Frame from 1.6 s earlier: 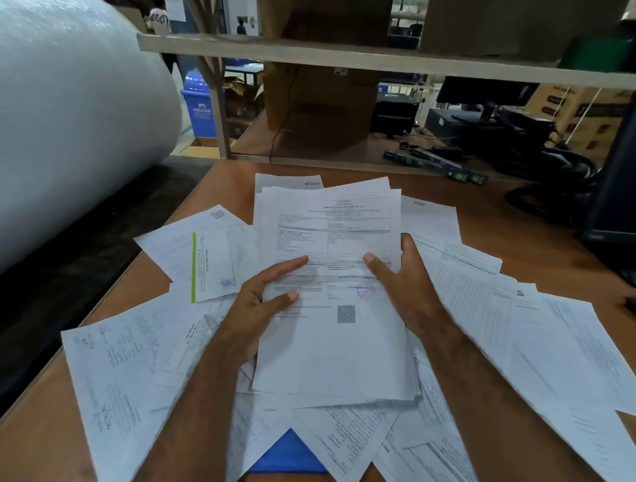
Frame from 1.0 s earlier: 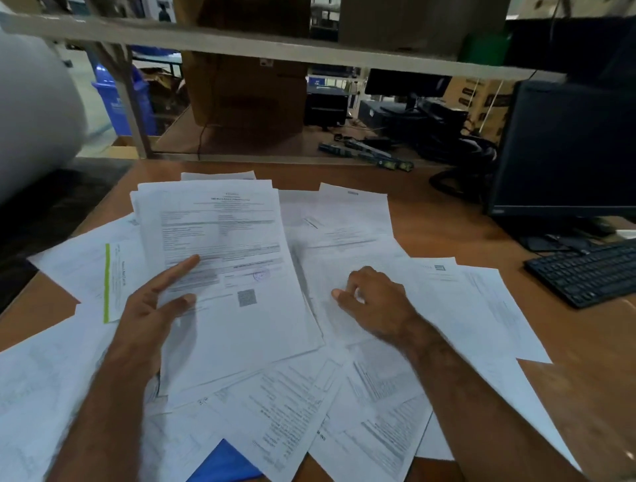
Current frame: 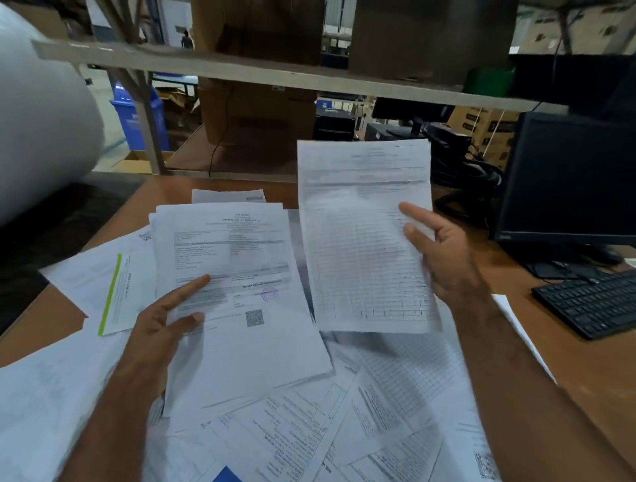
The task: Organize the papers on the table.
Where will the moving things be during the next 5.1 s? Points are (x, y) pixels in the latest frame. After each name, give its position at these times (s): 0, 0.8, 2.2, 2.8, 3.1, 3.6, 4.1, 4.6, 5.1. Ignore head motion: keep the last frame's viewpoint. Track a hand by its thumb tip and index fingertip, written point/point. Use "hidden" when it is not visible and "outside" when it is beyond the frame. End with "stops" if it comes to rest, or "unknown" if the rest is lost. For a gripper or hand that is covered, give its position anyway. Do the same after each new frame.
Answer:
stack of printed papers: (238, 303) (247, 316) (242, 308) (239, 309) (210, 317) (256, 319) (233, 301) (210, 293) (214, 293)
printed sheet with table: (368, 237) (273, 303) (248, 298) (237, 304) (195, 318) hidden hidden hidden hidden
printed sheet with table: hidden hidden (379, 282) (311, 290) (295, 296) (274, 315) (238, 297) (213, 290) (217, 290)
left hand: (207, 314)/(207, 278) (205, 288)/(195, 256) (208, 321)/(212, 283) (209, 323)/(213, 279) (205, 322)/(211, 276) (197, 295)/(202, 263) (194, 330)/(203, 283) (178, 329)/(177, 277) (180, 325)/(179, 280)
right hand: (405, 229)/(401, 209) (299, 298)/(300, 263) (417, 237)/(405, 224) (331, 301)/(328, 266) (334, 293)/(322, 260) (305, 297)/(304, 265) (297, 284)/(304, 260) (368, 314)/(363, 291) (354, 312)/(335, 305)

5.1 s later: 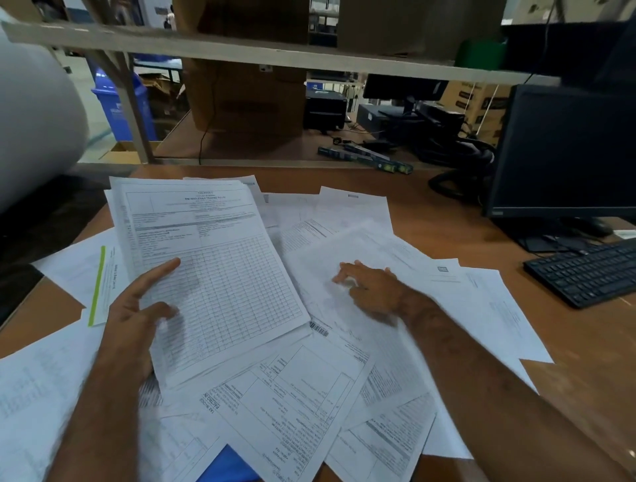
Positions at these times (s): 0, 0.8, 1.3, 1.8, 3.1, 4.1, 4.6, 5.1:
stack of printed papers: (211, 278) (222, 278) (235, 281) (222, 287) (243, 285) (231, 280) (240, 272) (243, 280)
printed sheet with table: (214, 275) (225, 274) (237, 276) (212, 285) hidden hidden hidden hidden
table sheet with round stamp: (360, 283) (360, 297) (350, 201) (304, 255) (251, 278) (241, 273) (249, 267) (249, 273)
printed sheet with table: hidden hidden hidden hidden (337, 250) (340, 262) (346, 280) (362, 215)
left hand: (179, 311)/(175, 266) (189, 312)/(188, 265) (197, 312)/(202, 268) (205, 316)/(210, 265) (204, 302)/(201, 257) (193, 307)/(197, 259) (204, 294)/(203, 255) (204, 301)/(201, 261)
right hand: (351, 292)/(332, 286) (363, 288)/(380, 257) (395, 186)/(389, 169) (327, 247)/(333, 213) (317, 278)/(329, 253) (318, 300)/(316, 265) (338, 283)/(366, 252) (388, 208)/(377, 189)

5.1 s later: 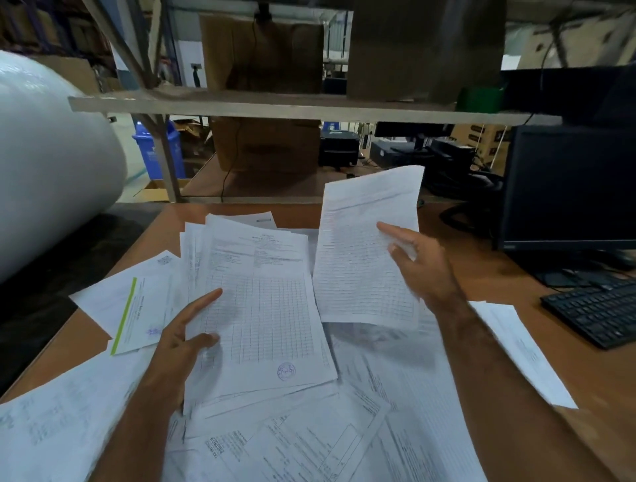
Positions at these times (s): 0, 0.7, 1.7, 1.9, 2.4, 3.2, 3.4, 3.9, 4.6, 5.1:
stack of printed papers: (254, 313) (237, 329) (260, 326) (253, 333) (245, 336) (240, 333) (241, 330) (248, 324) (275, 334) (271, 327)
table sheet with round stamp: (260, 306) (220, 314) hidden hidden hidden hidden hidden hidden hidden hidden
printed sheet with table: (368, 250) (310, 325) (262, 322) (256, 326) (247, 333) (242, 328) (243, 327) (250, 321) hidden hidden
printed invoice sheet with table: hidden hidden (412, 388) (397, 377) (384, 362) (363, 334) (361, 329) (370, 225) (277, 328) (278, 319)
left hand: (217, 333)/(216, 295) (223, 341)/(219, 294) (228, 340)/(237, 314) (220, 342)/(229, 318) (209, 345)/(222, 322) (204, 342)/(212, 319) (204, 344)/(213, 320) (213, 333)/(221, 310) (193, 323)/(208, 313) (236, 352)/(244, 314)
right hand: (391, 245)/(380, 227) (330, 320)/(333, 273) (374, 365)/(412, 340) (351, 359)/(363, 325) (347, 365)/(358, 325) (368, 303)/(368, 295) (360, 345)/(354, 319) (410, 232)/(404, 206) (304, 334)/(304, 299) (305, 326)/(306, 295)

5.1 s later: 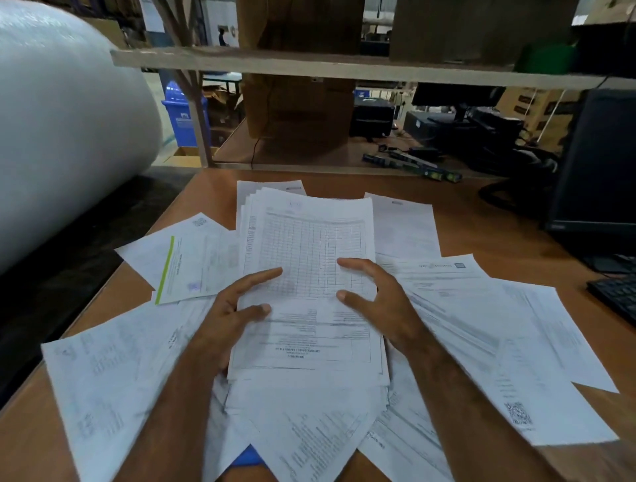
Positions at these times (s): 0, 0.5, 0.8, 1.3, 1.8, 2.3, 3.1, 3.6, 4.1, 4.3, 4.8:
stack of printed papers: (306, 290) (311, 298) (313, 300) (309, 289) (309, 303) (304, 307) (282, 309) (281, 313) (304, 313) (305, 302) (275, 312)
printed sheet with table: hidden hidden hidden hidden hidden hidden (264, 308) (260, 290) hidden hidden hidden
printed invoice sheet with table: (313, 283) (318, 288) (323, 291) (316, 285) (326, 294) (327, 291) (343, 306) (321, 345) (307, 318) (309, 301) (278, 312)
invoice sheet with gray bands: (447, 320) (447, 320) (447, 320) (447, 320) (447, 320) (447, 320) (447, 320) (447, 320) (447, 320) (447, 320) (443, 349)
left hand: (272, 311)/(280, 276) (280, 308)/(276, 264) (281, 304)/(270, 261) (281, 305)/(272, 254) (273, 290)/(271, 255) (264, 290)/(265, 259) (260, 295)/(270, 267) (262, 286)/(266, 262) (263, 286)/(241, 245) (263, 270)/(231, 238) (244, 310)/(251, 272)
right hand: (339, 292)/(341, 262) (349, 290)/(350, 251) (354, 288)/(392, 246) (358, 289)/(371, 274) (370, 275)/(372, 285) (378, 274)/(374, 274) (308, 288)/(296, 281) (287, 331)/(297, 290) (338, 275)/(372, 241) (346, 281)/(357, 265) (375, 334)/(402, 298)

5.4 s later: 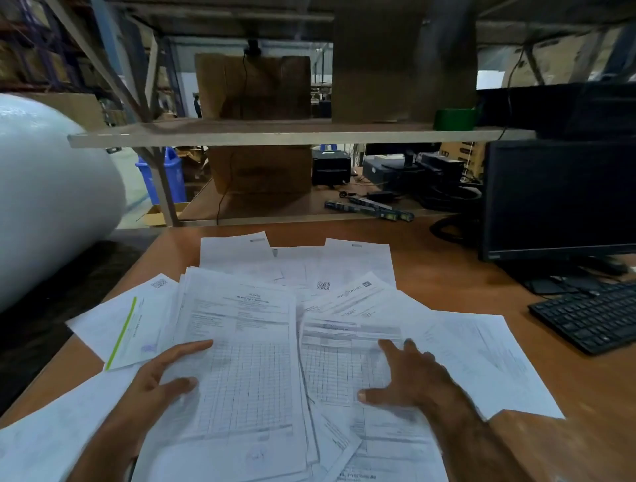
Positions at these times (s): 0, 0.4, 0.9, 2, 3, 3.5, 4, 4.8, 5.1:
stack of printed papers: (234, 378) (241, 359) (246, 367) (252, 364) (250, 366) (244, 356) (224, 378) (230, 385) (249, 374)
printed invoice sheet with table: (237, 378) (243, 359) (248, 367) (254, 364) hidden hidden (213, 391) (183, 419) hidden
invoice sheet with gray bands: (363, 383) (359, 383) (357, 389) (378, 288) (247, 360) (240, 354) (307, 350) (251, 381) (249, 370)
left hand: (197, 381)/(209, 344) (209, 365)/(219, 331) (213, 373)/(225, 342) (216, 373)/(226, 336) (210, 371)/(214, 327) (209, 373)/(208, 331) (205, 360)/(192, 319) (212, 359)/(203, 333) (190, 347)/(189, 321)
right hand: (358, 394)/(379, 336) (352, 390)/(362, 329) (358, 379)/(372, 345) (376, 309)/(384, 256) (285, 374)/(290, 315) (293, 363)/(292, 315) (348, 306)/(342, 263) (262, 326)/(277, 305) (289, 339)/(299, 326)

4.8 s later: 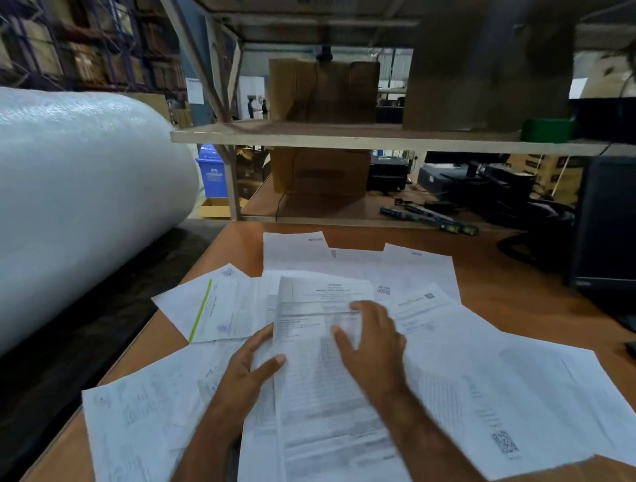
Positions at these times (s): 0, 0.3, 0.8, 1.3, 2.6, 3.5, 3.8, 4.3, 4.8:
stack of printed papers: (303, 383) (322, 375) (297, 346) (308, 341) (313, 349) (271, 345) (257, 344) (305, 361) (296, 380)
invoice sheet with gray bands: (333, 383) (329, 370) (299, 346) (310, 342) (315, 346) (273, 343) (259, 341) (307, 361) (298, 380)
letterhead sheet with logo: (437, 333) (437, 333) (437, 333) (438, 350) (414, 340) (422, 348) (420, 351) (394, 317) (388, 343)
left hand: (289, 355)/(279, 328) (270, 340)/(270, 314) (266, 361)/(268, 300) (279, 338)/(290, 289) (279, 339)/(277, 297) (238, 341)/(234, 295) (221, 341)/(215, 295) (269, 358)/(272, 303) (266, 368)/(270, 318)
right hand: (335, 329)/(350, 309) (361, 345)/(369, 333) (385, 323)/(392, 316) (427, 342)/(451, 324) (419, 346)/(454, 316) (346, 363)/(380, 323) (369, 343)/(381, 325) (331, 376)/(331, 353) (329, 375)/(345, 331)

